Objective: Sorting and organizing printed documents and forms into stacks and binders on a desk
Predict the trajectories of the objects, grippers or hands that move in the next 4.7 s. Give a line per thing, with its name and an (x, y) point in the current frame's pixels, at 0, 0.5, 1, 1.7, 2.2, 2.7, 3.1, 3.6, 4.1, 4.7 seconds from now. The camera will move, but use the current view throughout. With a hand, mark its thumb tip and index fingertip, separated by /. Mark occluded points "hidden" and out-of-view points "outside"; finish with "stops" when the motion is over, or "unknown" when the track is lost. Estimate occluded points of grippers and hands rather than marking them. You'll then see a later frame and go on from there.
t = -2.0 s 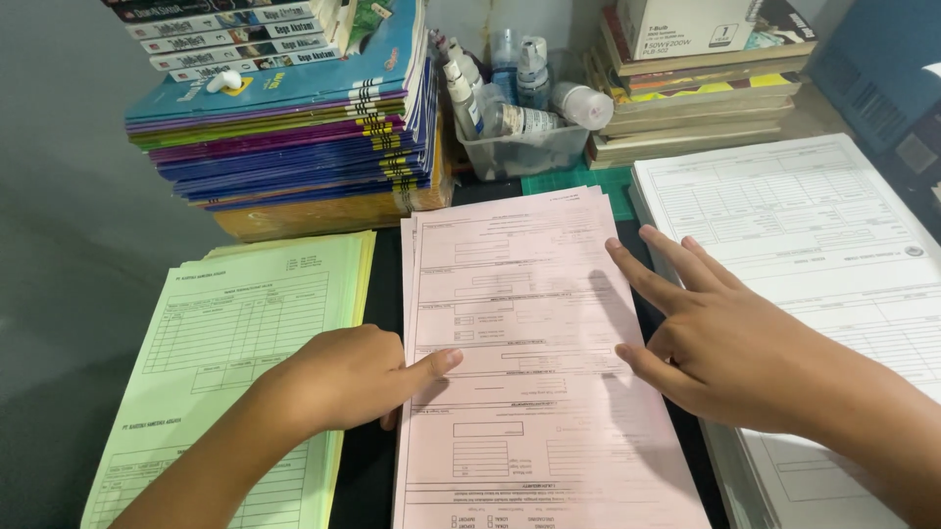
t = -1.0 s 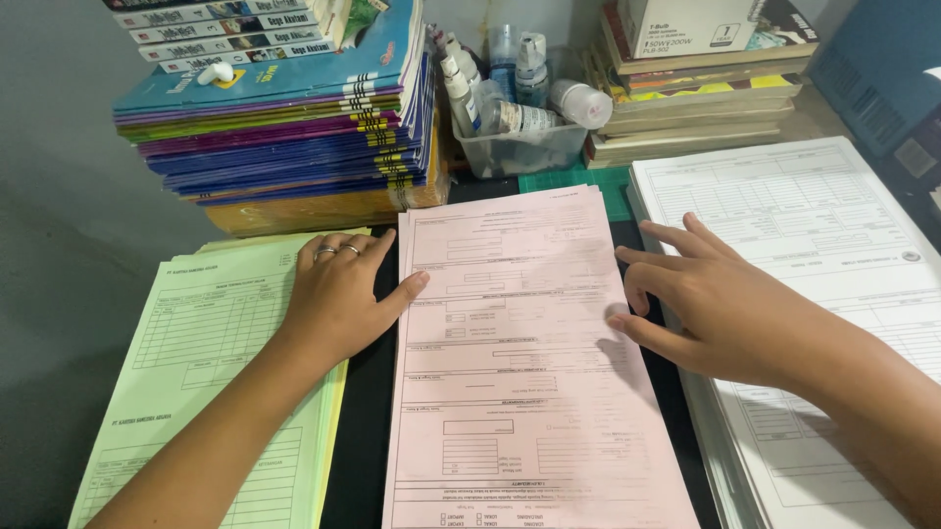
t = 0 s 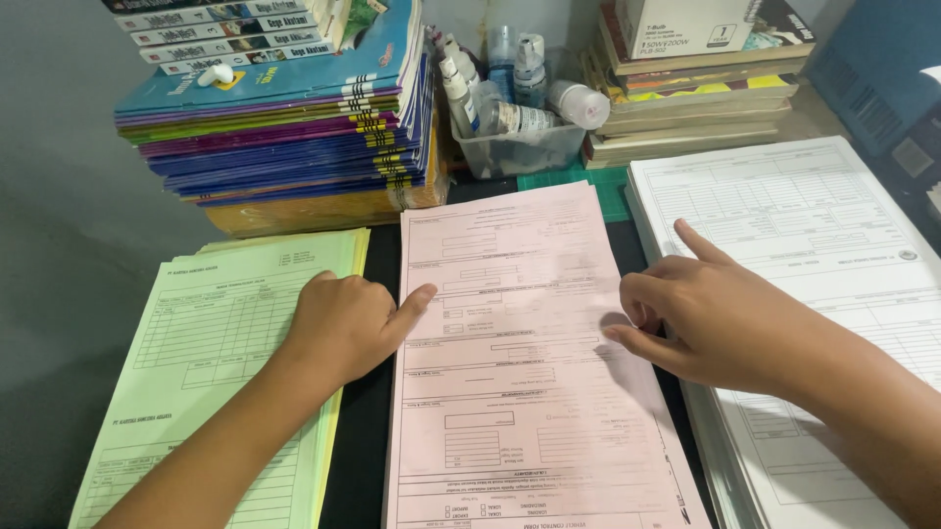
left hand: (429, 292)/(366, 343) (424, 288)/(368, 341) (395, 270)/(378, 283) (420, 275)/(387, 220) (426, 281)/(411, 227) (433, 283)/(416, 223) (429, 282)/(409, 224) (452, 323)/(422, 254) (459, 336)/(432, 256) (419, 254)/(394, 204)
right hand: (608, 338)/(646, 331) (608, 338)/(644, 335) (610, 343)/(634, 335) (614, 336)/(614, 309) (609, 338)/(605, 309) (612, 334)/(611, 298) (615, 334)/(609, 300) (626, 345)/(663, 351) (623, 356)/(668, 370) (604, 254)/(603, 186)

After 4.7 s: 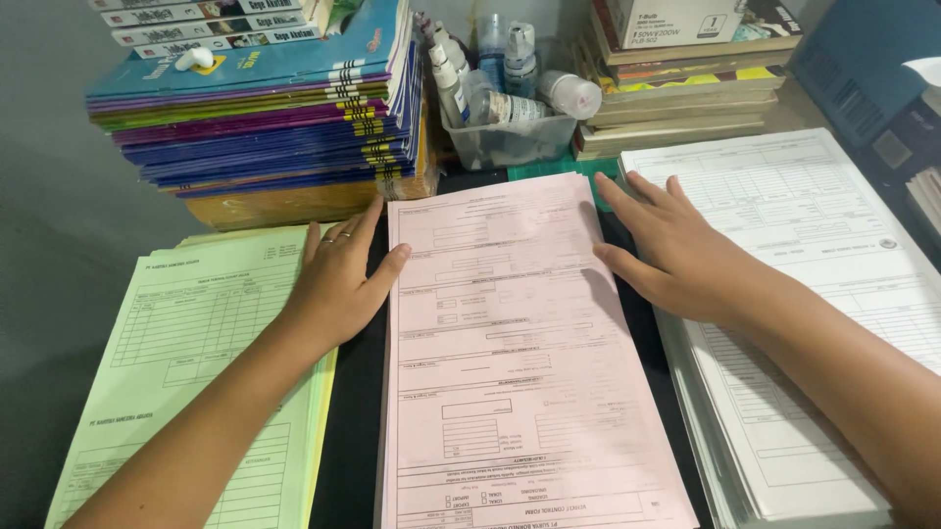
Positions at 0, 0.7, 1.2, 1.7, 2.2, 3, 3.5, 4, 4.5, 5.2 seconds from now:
white checklist form sheet: hidden hidden hidden hidden hidden outside outside outside outside (565, 332)
left hand: (407, 251)/(380, 199) (410, 248)/(394, 196) (402, 243)/(388, 195) (361, 379)/(361, 270) (365, 381)/(374, 279) (660, 340)/(720, 272) outside outside outside (430, 320)/(433, 312)
right hand: (595, 250)/(593, 182) (590, 253)/(581, 191) (598, 256)/(579, 192) (686, 380)/(605, 271) (665, 398)/(581, 293) outside outside outside outside (751, 479)/(698, 387)

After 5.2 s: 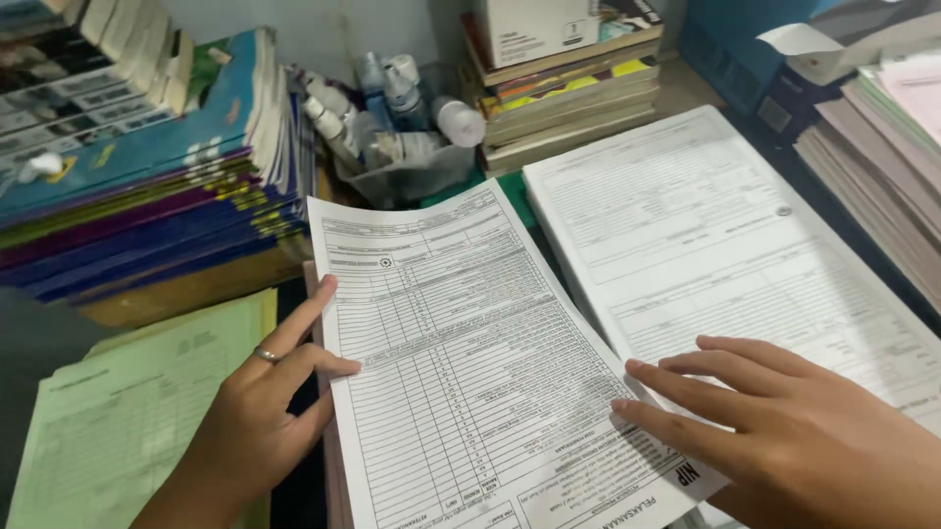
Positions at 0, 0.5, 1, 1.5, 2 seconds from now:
white checklist form sheet: (482, 375) (434, 404) (446, 390) (502, 313) (675, 323)
left hand: (349, 388)/(349, 380) (310, 410)/(314, 402) (328, 400)/(294, 396) (351, 398)/(330, 387) (545, 325)/(536, 312)
right hand: (695, 479)/(622, 402) (539, 315)/(523, 253) (498, 310)/(488, 272) (569, 221)/(548, 222) (794, 359)/(779, 281)

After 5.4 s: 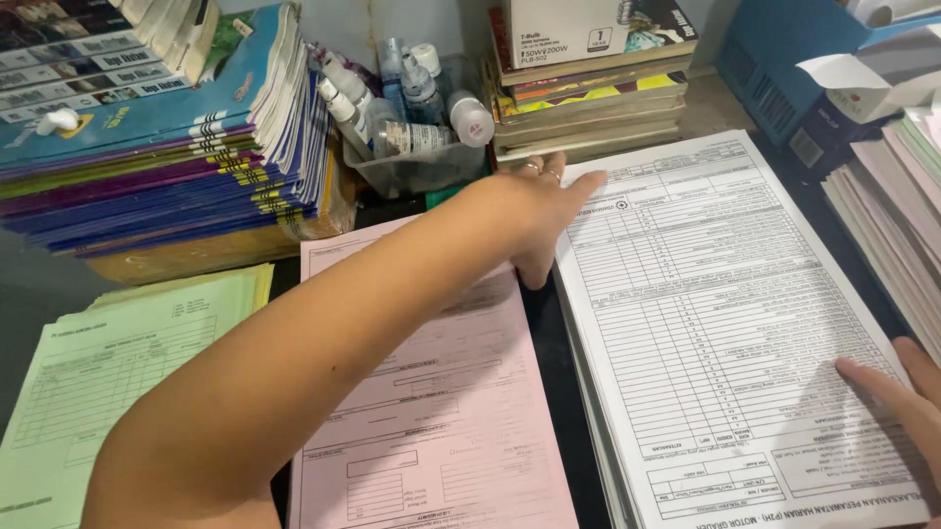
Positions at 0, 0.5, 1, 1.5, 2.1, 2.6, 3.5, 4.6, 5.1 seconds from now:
white checklist form sheet: (720, 320) (717, 322) (748, 337) stops
pink form sheet with dark print: hidden hidden outside outside outside outside (385, 406) (571, 305) (666, 339)
left hand: (527, 288)/(603, 170) (538, 278)/(644, 152) (559, 263)/(644, 180) (773, 315)/(868, 315) (844, 314)/(859, 326) (856, 298)/(861, 280) (297, 412)/(317, 366) (416, 354)/(462, 288) (525, 326)/(479, 221)

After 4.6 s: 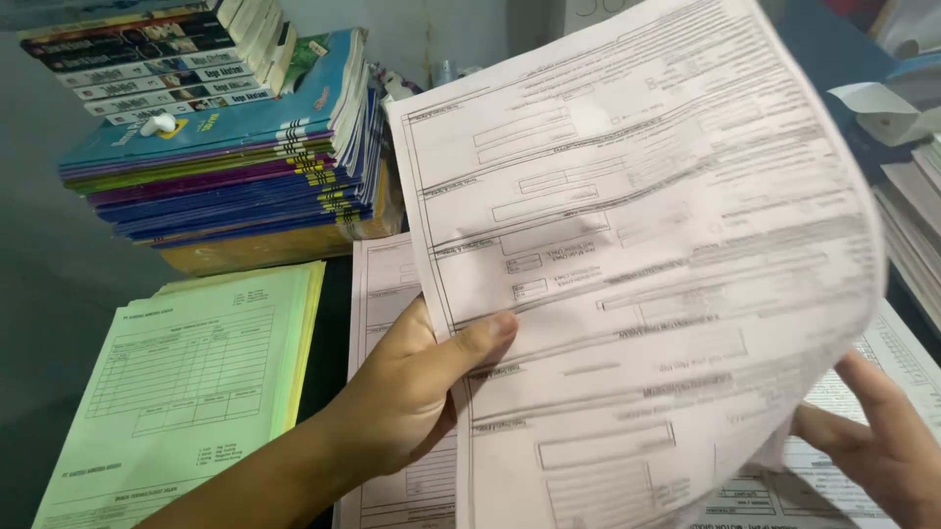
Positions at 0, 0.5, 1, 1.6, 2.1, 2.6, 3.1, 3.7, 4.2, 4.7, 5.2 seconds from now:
pink form sheet with dark print: (632, 294) (707, 341) (722, 333) (745, 347) (744, 325) (731, 329) (586, 353) (495, 381) (487, 362) (489, 339) (494, 347)
left hand: (509, 321)/(542, 270) (587, 313)/(538, 222) (603, 306)/(554, 192) (633, 322)/(602, 207) (623, 316)/(604, 227) (619, 312)/(598, 270) (477, 338)/(468, 312) (396, 361)/(397, 355) (380, 331)/(392, 332) (375, 332)/(388, 326) (363, 310)/(367, 304)
right hand: (798, 518)/(842, 313) (914, 464)/(883, 424) unknown

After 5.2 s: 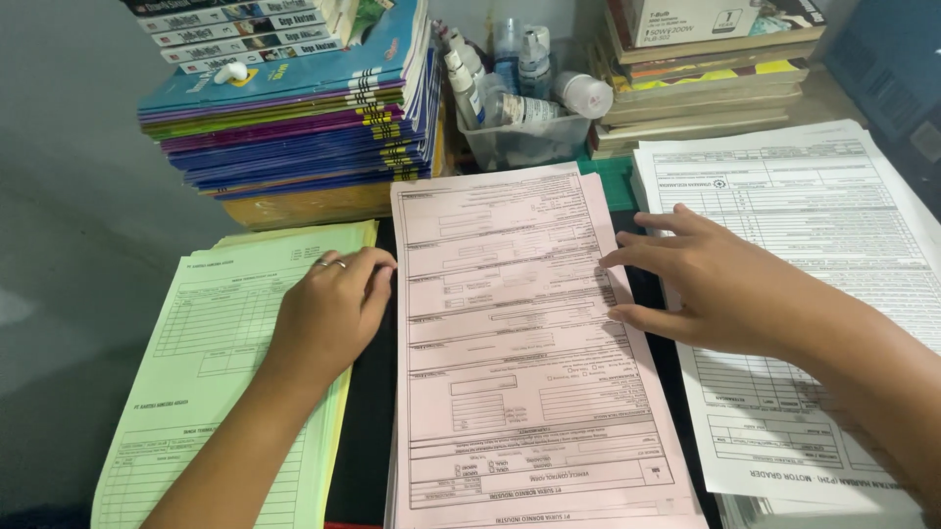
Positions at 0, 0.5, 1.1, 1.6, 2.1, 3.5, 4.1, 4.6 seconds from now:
pink form sheet with dark print: (515, 326) (524, 325) (534, 332) (536, 334) (535, 341) (528, 347) stops
left hand: (385, 281)/(389, 275) (401, 296)/(400, 255) (396, 289)/(404, 258) (394, 282)/(399, 244) (414, 288)/(411, 236) (432, 304)/(408, 249) (433, 334)/(440, 265) (429, 332)/(436, 267)
right hand: (616, 322)/(602, 273) (617, 326)/(606, 274) (612, 322)/(600, 274) (615, 316)/(603, 263) (615, 324)/(599, 269) (611, 323)/(596, 272) (609, 337)/(588, 278) (622, 361)/(573, 274)

